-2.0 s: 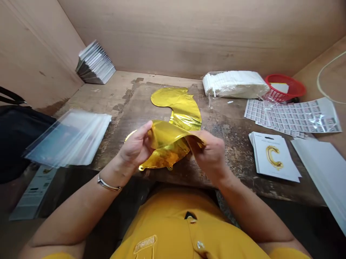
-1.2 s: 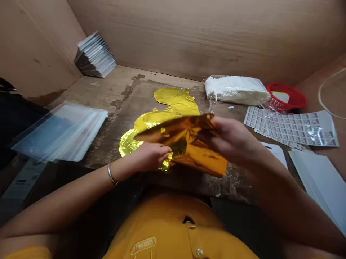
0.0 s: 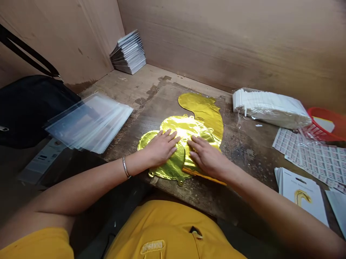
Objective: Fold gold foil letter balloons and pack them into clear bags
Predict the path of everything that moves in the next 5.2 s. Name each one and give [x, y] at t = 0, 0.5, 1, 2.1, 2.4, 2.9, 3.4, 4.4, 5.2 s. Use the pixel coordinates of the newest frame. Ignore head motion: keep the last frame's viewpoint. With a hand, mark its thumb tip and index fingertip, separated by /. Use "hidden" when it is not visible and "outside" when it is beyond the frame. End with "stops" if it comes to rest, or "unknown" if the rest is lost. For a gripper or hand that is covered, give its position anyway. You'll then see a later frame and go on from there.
gold foil letter balloon: [190, 142] [189, 142] [190, 141] [190, 142] [187, 141] [188, 138] [249, 93] [188, 142] [191, 137]
left hand: [177, 147]/[180, 138] [178, 139]/[178, 128] [195, 162]/[197, 142] [198, 174]/[198, 148] [169, 146]/[170, 130] [170, 127]/[166, 125] unknown
right hand: [191, 150]/[187, 139] [187, 156]/[188, 139] [198, 160]/[197, 144] [204, 166]/[200, 148] [197, 162]/[190, 150] [199, 163]/[190, 151] [254, 165]/[265, 140] [209, 155]/[206, 160] [207, 143]/[206, 147]

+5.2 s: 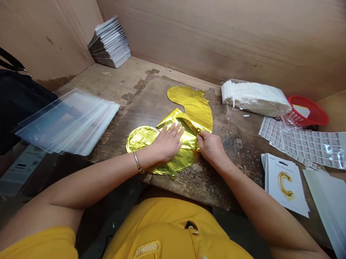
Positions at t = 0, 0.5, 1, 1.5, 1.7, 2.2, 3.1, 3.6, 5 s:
gold foil letter balloon: [183, 131] [178, 130] [180, 129] [186, 132] [183, 143] [182, 142] [180, 140] [179, 144] [188, 153]
left hand: [182, 142]/[184, 129] [171, 131]/[169, 118] [177, 139]/[178, 124] [180, 144]/[180, 130] [172, 153]/[171, 155] [166, 146]/[165, 145] [163, 147]/[175, 143] [173, 155]/[171, 160] [178, 155]/[177, 147]
right hand: [199, 136]/[198, 140] [181, 150]/[180, 133] [182, 150]/[182, 132] [195, 150]/[189, 145] [190, 167]/[183, 152] [191, 151]/[191, 157] [185, 151]/[182, 141] [187, 156]/[183, 145] [198, 157]/[199, 166]

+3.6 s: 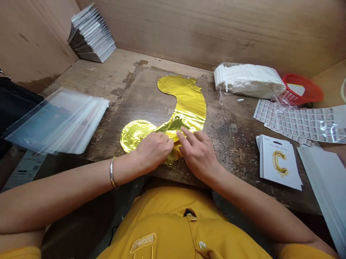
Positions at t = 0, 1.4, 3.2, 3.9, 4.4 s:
gold foil letter balloon: [173, 134] [183, 142] [329, 173] [182, 136] [179, 134]
left hand: [168, 145]/[166, 150] [173, 145]/[171, 137] [269, 165]/[276, 164] [176, 143]/[179, 143] [172, 147]/[174, 146]
right hand: [181, 145]/[177, 135] [193, 144]/[194, 153] outside/[330, 192] [193, 140]/[184, 137] [186, 139]/[190, 132]

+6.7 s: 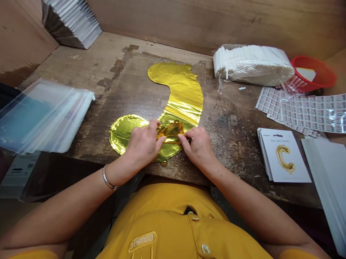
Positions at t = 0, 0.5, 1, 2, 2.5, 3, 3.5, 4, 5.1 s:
gold foil letter balloon: [170, 132] [168, 133] [168, 127] outside outside outside [199, 121] hidden hidden
white folded card printed with a gold C: [285, 156] [285, 156] [285, 156] [293, 157] [297, 157] [306, 152] [169, 121] [173, 128] [171, 132]
left hand: [162, 136]/[160, 125] [158, 141]/[164, 133] [154, 138]/[165, 130] unknown
right hand: [179, 135]/[183, 144] [177, 145]/[172, 131] [172, 143]/[172, 132] outside outside outside [213, 125]/[212, 130] [177, 131]/[180, 136] [182, 139]/[173, 125]

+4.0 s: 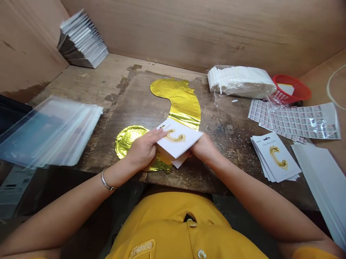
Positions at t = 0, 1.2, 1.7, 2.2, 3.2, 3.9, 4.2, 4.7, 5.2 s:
white folded card printed with a gold C: [177, 138] [178, 142] [159, 139] [184, 132] [189, 131] [225, 136] [215, 136] [203, 146] [210, 133]
clear plastic bag: hidden hidden hidden [65, 127] outside [168, 136] [167, 137] [168, 138] [176, 119]
left hand: [157, 142]/[167, 132] [163, 136]/[167, 128] [152, 144]/[154, 138] [44, 123]/[51, 124] outside [181, 148]/[183, 130] [180, 148]/[182, 130] [178, 149]/[185, 134] [164, 129]/[151, 99]
right hand: [180, 141]/[184, 145] [187, 149]/[179, 136] [171, 143]/[167, 140] [186, 136]/[185, 141] [193, 134]/[189, 133] [229, 138]/[224, 134] [221, 139]/[216, 137] [211, 148]/[207, 146] [218, 138]/[210, 133]

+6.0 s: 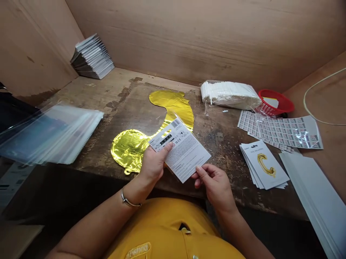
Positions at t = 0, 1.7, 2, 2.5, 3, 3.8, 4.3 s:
white folded card printed with a gold C: [180, 150] [175, 139] stops
clear plastic bag: [180, 150] [175, 139] stops
thin white straw: hidden hidden [224, 130] [203, 155] [192, 146] hidden hidden
left hand: [177, 144]/[171, 140] [180, 158]/[179, 142] [184, 152]/[182, 147] [186, 145]/[177, 149] [181, 158]/[183, 131] [179, 159]/[185, 134] [161, 164]/[167, 159]

